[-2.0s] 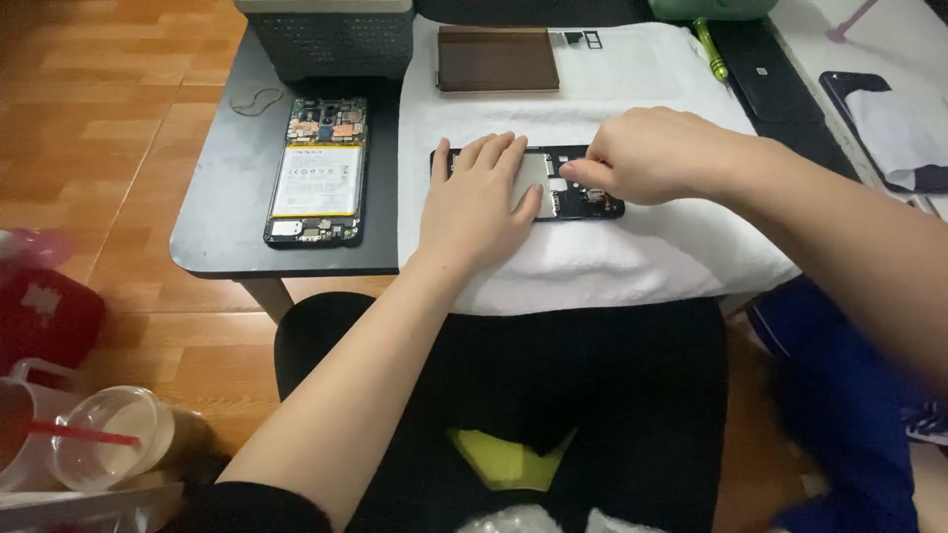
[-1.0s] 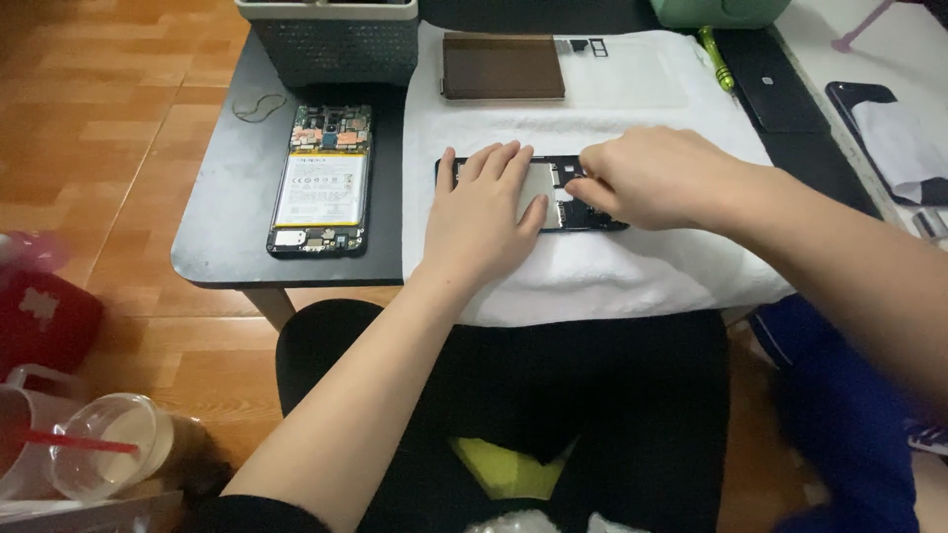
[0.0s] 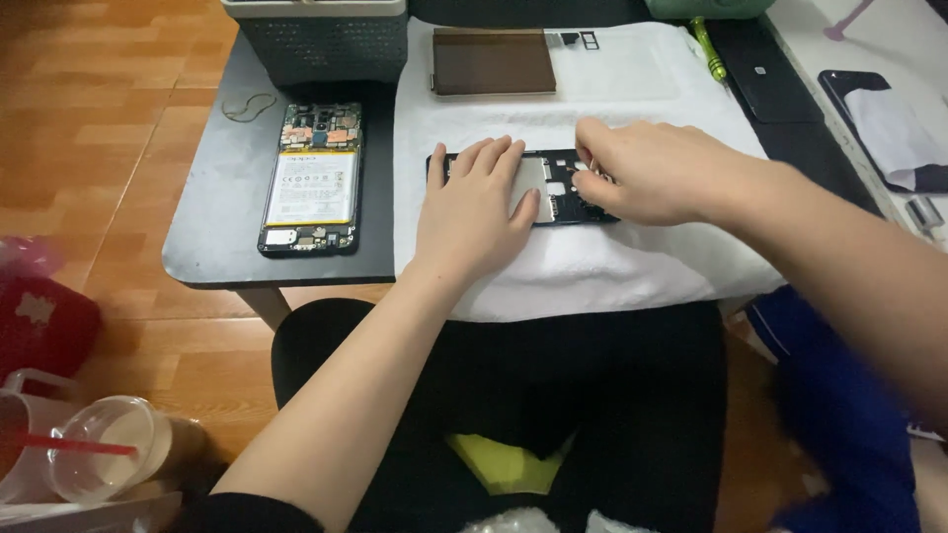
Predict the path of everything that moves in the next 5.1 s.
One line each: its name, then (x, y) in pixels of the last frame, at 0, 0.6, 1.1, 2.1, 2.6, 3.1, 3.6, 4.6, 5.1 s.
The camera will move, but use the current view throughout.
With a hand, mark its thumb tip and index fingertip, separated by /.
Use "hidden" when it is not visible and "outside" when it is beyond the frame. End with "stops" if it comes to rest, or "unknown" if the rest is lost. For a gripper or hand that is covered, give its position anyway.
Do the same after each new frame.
black phone mid-frame with silver plate: (524, 188) (524, 188) (524, 188) (527, 190) (506, 172) stops
small silver screwdriver: (592, 167) hidden hidden (583, 163) (559, 152) (581, 148) (603, 143) (616, 150) (618, 151)
left hand: (532, 192)/(520, 147) (534, 193)/(520, 147) (534, 194)/(522, 148) (571, 233)/(538, 138) (539, 215)/(519, 127) (519, 176)/(535, 153) (533, 176)/(541, 168) (556, 176)/(555, 170) (553, 173)/(553, 165)
right hand: (578, 176)/(599, 172) (594, 182)/(600, 176) (591, 167)/(590, 172) (595, 170)/(579, 155) (564, 165)/(545, 150) (570, 169)/(555, 163) (593, 165)/(590, 141) (607, 155)/(599, 147) (609, 153)/(602, 142)

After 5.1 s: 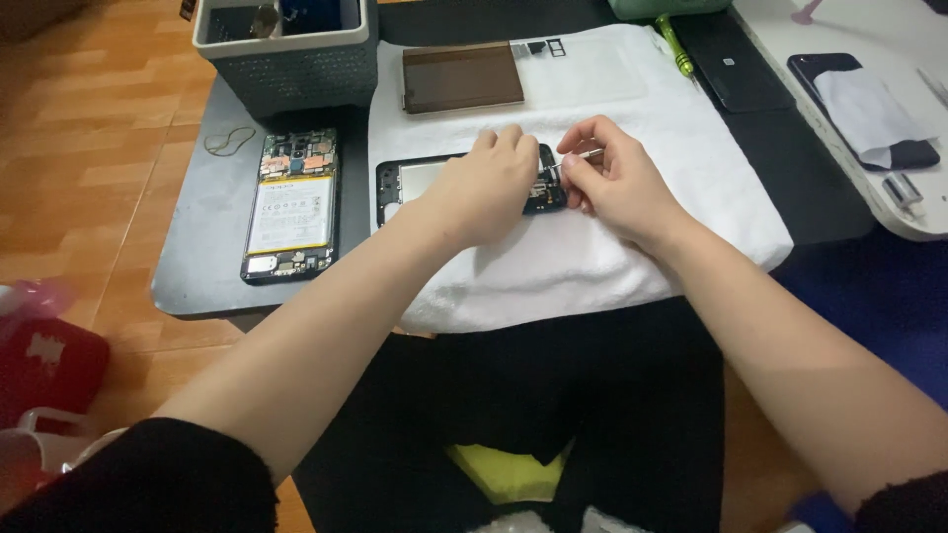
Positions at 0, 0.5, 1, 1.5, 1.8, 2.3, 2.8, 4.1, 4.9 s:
left hand: (517, 184)/(517, 175) (497, 81)/(492, 101) (495, 83)/(498, 94) (443, 65)/(467, 66) (493, 110)/(494, 85) (507, 118)/(495, 89) (484, 167)/(495, 149) (479, 180)/(485, 160) (478, 179)/(486, 160)
right hand: (569, 160)/(561, 150) (561, 161)/(574, 159) (562, 163)/(575, 150) (561, 160)/(570, 158) (559, 162)/(563, 156) (562, 161)/(569, 155) (563, 162)/(563, 159) (540, 151)/(576, 172) (546, 157)/(563, 166)

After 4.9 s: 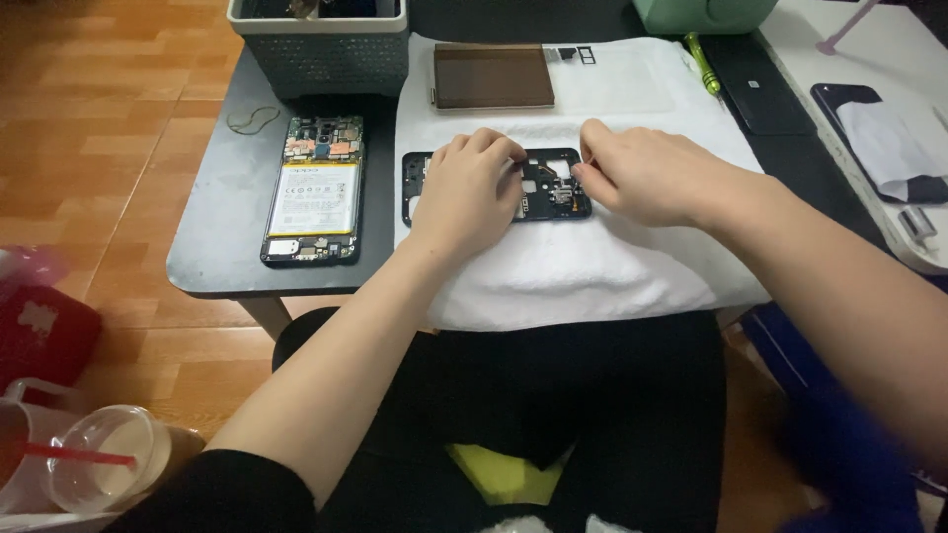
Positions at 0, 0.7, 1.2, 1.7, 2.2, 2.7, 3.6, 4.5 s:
small silver screwdriver: hidden hidden hidden (590, 167) (594, 167) (605, 172) (650, 169) (662, 169)
left hand: (512, 180)/(520, 161) (512, 181)/(521, 161) (513, 180)/(522, 161) (514, 180)/(523, 161) (514, 180)/(522, 164) (571, 200)/(572, 198) (619, 191)/(601, 184) (518, 92)/(530, 94)
right hand: (584, 164)/(598, 174) (584, 170)/(597, 166) (580, 165)/(577, 176) (589, 176)/(580, 166) (595, 178)/(589, 165) (603, 179)/(594, 160) (640, 171)/(664, 150) (646, 169)/(658, 162)

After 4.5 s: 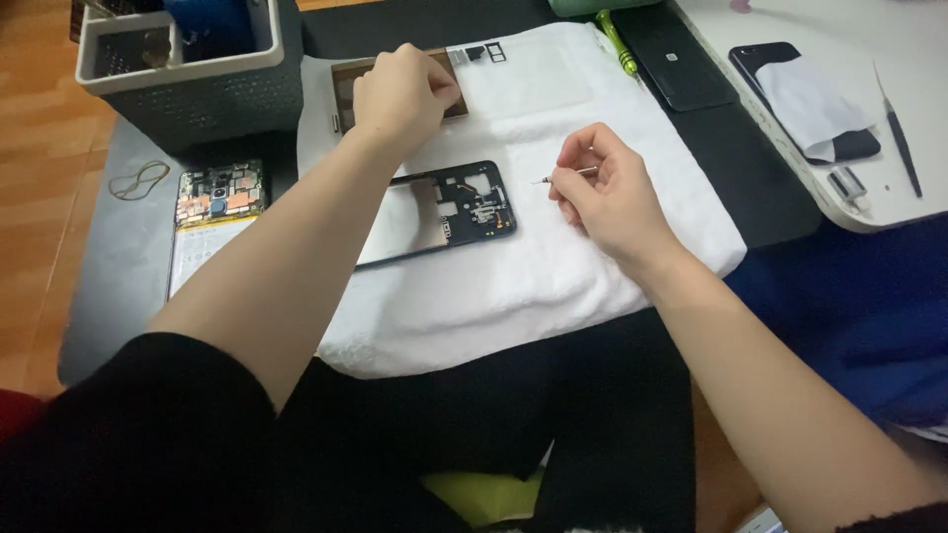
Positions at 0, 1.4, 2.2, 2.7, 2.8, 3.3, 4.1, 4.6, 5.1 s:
small silver screwdriver: (572, 175) (484, 207) hidden hidden hidden (466, 239) (455, 212) hidden hidden
left hand: (421, 105)/(431, 107) (426, 213)/(423, 178) stops
right hand: (556, 176)/(566, 168) (493, 218)/(489, 211) (487, 224)/(482, 216) (497, 213)/(485, 201) (497, 211)/(484, 202) (485, 208)/(479, 215) (464, 221)/(474, 203) (460, 213)/(487, 201) (461, 217)/(482, 202)

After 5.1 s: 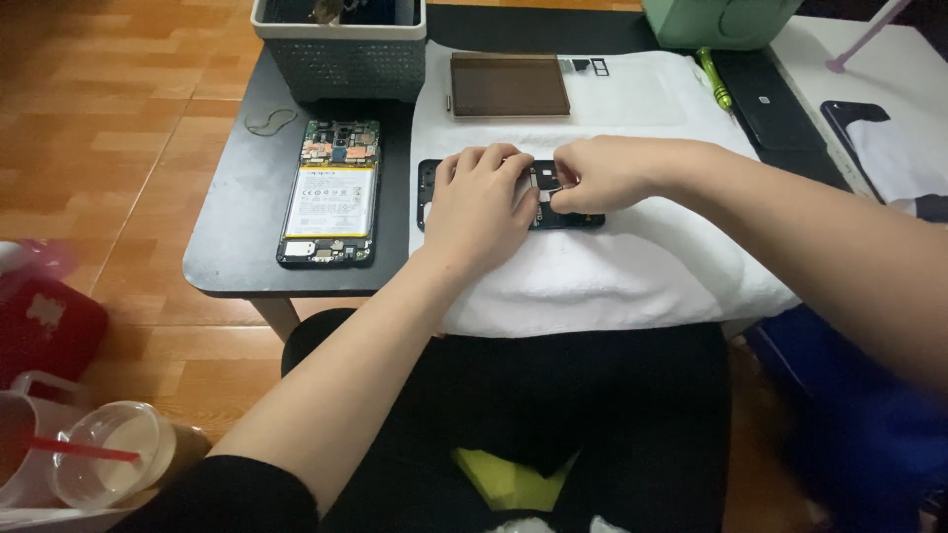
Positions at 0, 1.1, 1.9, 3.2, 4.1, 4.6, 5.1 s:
small silver screwdriver: hidden (557, 185) (613, 197) hidden hidden hidden hidden
small metal bracket: hidden hidden (602, 215) (634, 87) (615, 63) stops
left hand: (530, 195)/(528, 164) (533, 196)/(529, 166) (532, 195)/(529, 164) (533, 95)/(524, 80) (505, 98)/(524, 78) (509, 94)/(523, 79) (511, 89)/(524, 77)
right hand: (556, 206)/(574, 198) (573, 196)/(579, 186) (600, 228)/(601, 211) (655, 98)/(635, 97) (623, 69)/(611, 67) stops

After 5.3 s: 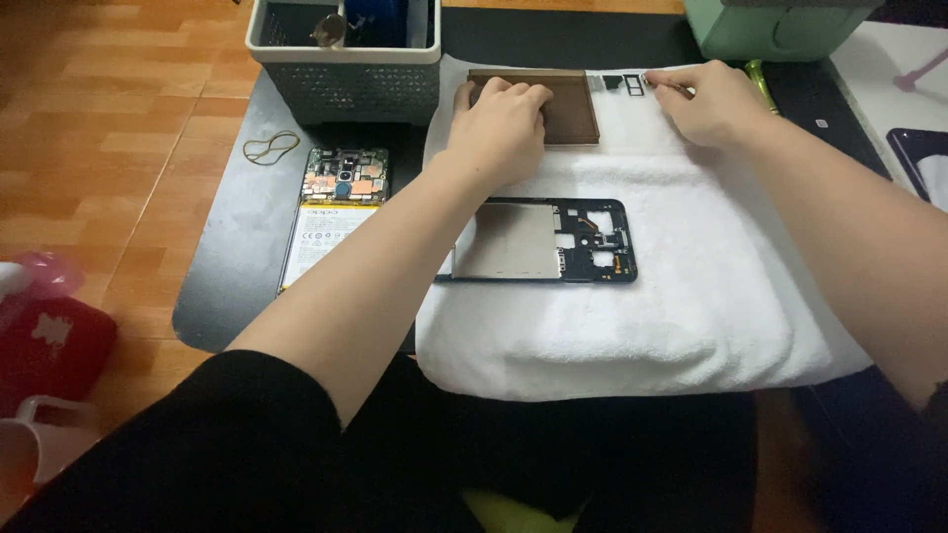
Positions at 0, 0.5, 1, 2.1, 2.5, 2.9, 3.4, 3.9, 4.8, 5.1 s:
small silver screwdriver: hidden (691, 62) (647, 206) (624, 225) (619, 224) (617, 221) (621, 219) stops
left hand: (536, 113)/(549, 97) (534, 88)/(547, 74) (527, 187)/(553, 173) (551, 231)/(557, 206) (548, 239)/(555, 207) stops
right hand: (665, 89)/(645, 82) (682, 68)/(686, 58) (643, 208)/(652, 201) (610, 190)/(616, 222) (604, 185)/(609, 210) (606, 181)/(610, 209) (611, 183)/(616, 205) (606, 189)/(612, 210) (626, 186)/(627, 209) (617, 187)/(616, 208)

